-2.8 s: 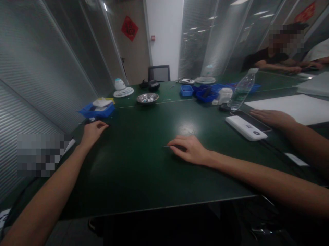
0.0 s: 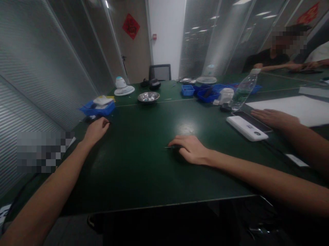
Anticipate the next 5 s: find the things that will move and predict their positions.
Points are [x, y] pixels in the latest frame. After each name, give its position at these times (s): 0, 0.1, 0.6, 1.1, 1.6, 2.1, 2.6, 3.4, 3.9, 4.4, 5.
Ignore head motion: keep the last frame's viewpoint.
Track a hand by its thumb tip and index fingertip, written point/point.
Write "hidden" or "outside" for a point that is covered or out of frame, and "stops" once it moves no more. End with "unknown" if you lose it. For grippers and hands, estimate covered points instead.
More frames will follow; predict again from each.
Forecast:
small black plastic device with green light: [108, 123] [108, 123] [108, 123] [109, 123] [124, 125] [133, 127] [156, 146] [158, 149] [159, 149] [161, 151] [162, 150]
left hand: [109, 125]/[108, 123] [109, 125]/[108, 123] [110, 125]/[109, 121] [110, 125]/[110, 123] [125, 127]/[127, 125] [134, 130]/[137, 126] [156, 152]/[162, 143] [161, 154]/[163, 150] [162, 154]/[162, 151] [165, 156]/[165, 152] [165, 154]/[168, 150]
right hand: [180, 149]/[170, 146] [180, 151]/[170, 146] [179, 151]/[170, 146] [178, 150]/[169, 145] [177, 150]/[169, 144] [177, 150]/[169, 144] [173, 152]/[169, 148] stops

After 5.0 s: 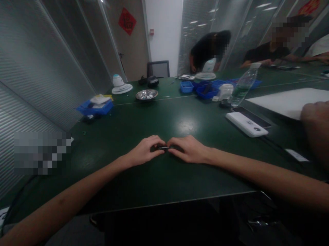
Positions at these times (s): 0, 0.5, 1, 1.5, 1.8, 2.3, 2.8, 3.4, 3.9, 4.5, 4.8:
small thin metal-tipped screwdriver: [168, 148] [172, 146] [169, 144] [171, 141] stops
small black plastic device with green light: [161, 148] [160, 147] [161, 147] [162, 149] [162, 149] [149, 138] [111, 124] stops
left hand: [164, 153]/[167, 148] [160, 150]/[166, 145] [163, 153]/[168, 143] [151, 136]/[157, 126] [152, 143]/[160, 137] [145, 138]/[149, 136] [111, 126]/[110, 123] [109, 127]/[106, 126] [107, 124]/[107, 121] [110, 124]/[110, 123] [110, 124]/[109, 123]
right hand: [171, 152]/[169, 148] [174, 150]/[172, 148] [171, 149]/[169, 146] [173, 144]/[172, 141] stops

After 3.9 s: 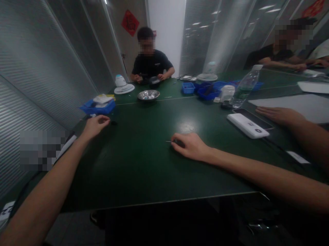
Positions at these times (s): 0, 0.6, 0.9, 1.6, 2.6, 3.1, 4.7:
left hand: [110, 123]/[109, 120] [112, 123]/[112, 122] [112, 123]/[111, 122] [112, 123]/[112, 123] stops

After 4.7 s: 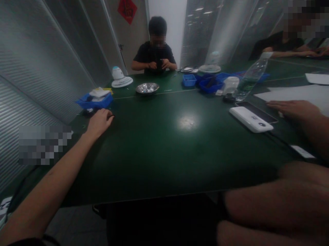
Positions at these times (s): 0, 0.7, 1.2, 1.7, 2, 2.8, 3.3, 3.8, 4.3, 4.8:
small thin metal-tipped screwdriver: hidden [177, 152] [175, 144] [174, 144] [173, 146] [171, 144] [173, 142] [174, 142] stops
small black plastic device with green light: [112, 116] [132, 121] [162, 143] [162, 144] [165, 146] [166, 145] [166, 144] [127, 120] [113, 118] [113, 118]
left hand: [114, 118]/[113, 117] [133, 124]/[134, 120] [164, 148]/[166, 143] [165, 150]/[166, 146] [167, 152]/[167, 148] [165, 151]/[170, 145] [166, 157]/[172, 145] [129, 122]/[129, 119] [111, 122]/[112, 118] [107, 116]/[106, 115]

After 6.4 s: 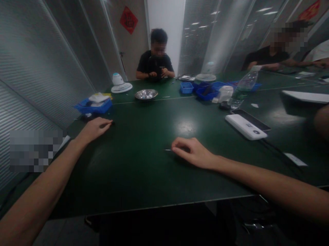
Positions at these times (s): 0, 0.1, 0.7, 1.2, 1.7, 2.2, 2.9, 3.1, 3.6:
small thin metal-tipped screwdriver: [172, 150] [172, 150] [172, 150] [172, 147] [170, 149] [168, 152] [173, 140] stops
small black plastic device with green light: [112, 123] [112, 123] [112, 122] [152, 143] [158, 149] [162, 153] [161, 148] [159, 145] [115, 123]
left hand: [112, 127]/[113, 123] [112, 127]/[114, 123] [113, 122]/[111, 121] [153, 144]/[154, 142] [160, 154]/[162, 150] [164, 158]/[165, 153] [163, 153]/[167, 150] [159, 149]/[166, 146] [117, 127]/[118, 123]
right hand: [174, 150]/[174, 151] [174, 151]/[174, 152] [174, 151]/[173, 151] [175, 152]/[173, 148] [173, 153]/[171, 150] [170, 154]/[169, 152] [175, 141]/[175, 142] stops

